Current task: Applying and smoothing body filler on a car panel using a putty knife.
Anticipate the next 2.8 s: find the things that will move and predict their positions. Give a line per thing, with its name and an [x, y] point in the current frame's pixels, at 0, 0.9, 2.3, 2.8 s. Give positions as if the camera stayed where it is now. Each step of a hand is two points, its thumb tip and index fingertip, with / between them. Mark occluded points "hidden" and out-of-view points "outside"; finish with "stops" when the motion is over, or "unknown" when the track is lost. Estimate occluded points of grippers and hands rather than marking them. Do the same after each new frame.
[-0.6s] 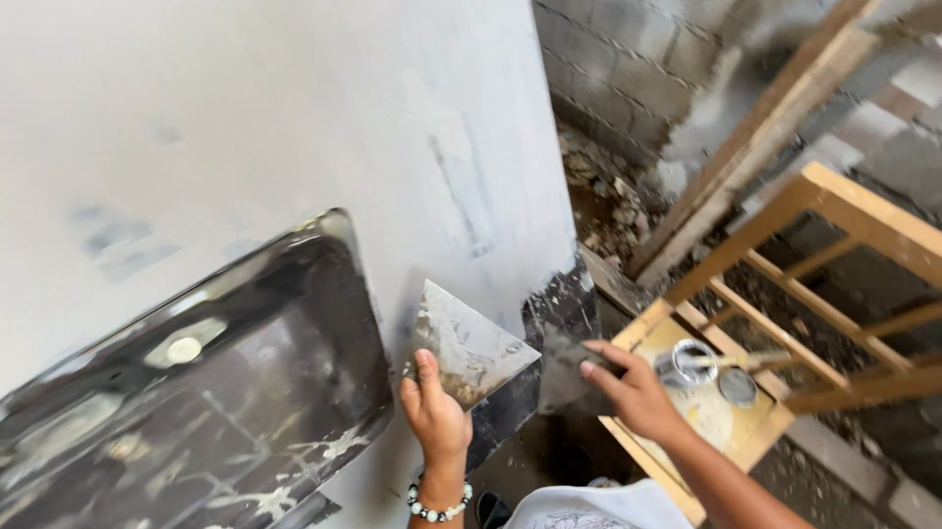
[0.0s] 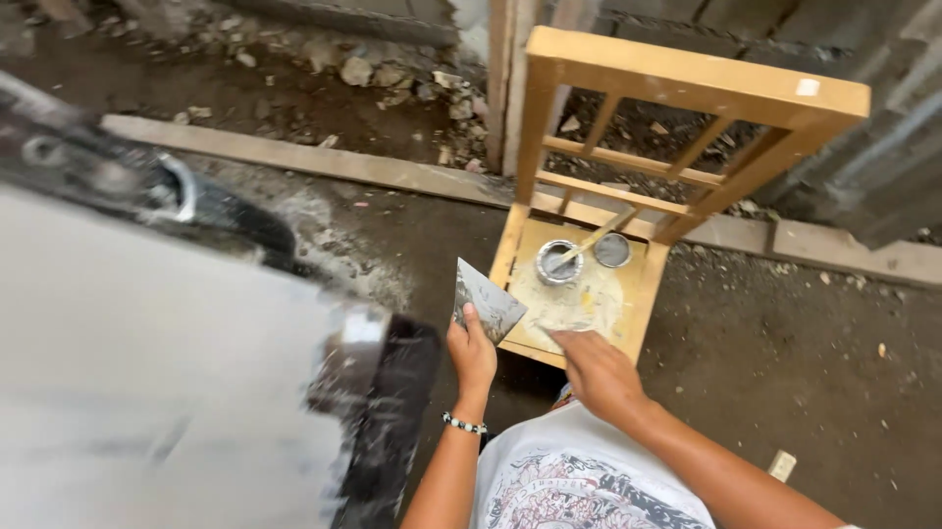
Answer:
filler-coated wide metal scraper: [484, 301] [515, 261] [513, 255] [523, 239]
dark metal putty scraper: [558, 338] [529, 272] [527, 271] [539, 269]
left hand: [468, 305]/[476, 299] [515, 269]/[521, 277] [494, 255]/[520, 249] [496, 224]/[536, 230]
right hand: [570, 358]/[554, 333] [542, 284]/[530, 265] [539, 284]/[527, 258] [556, 294]/[537, 266]

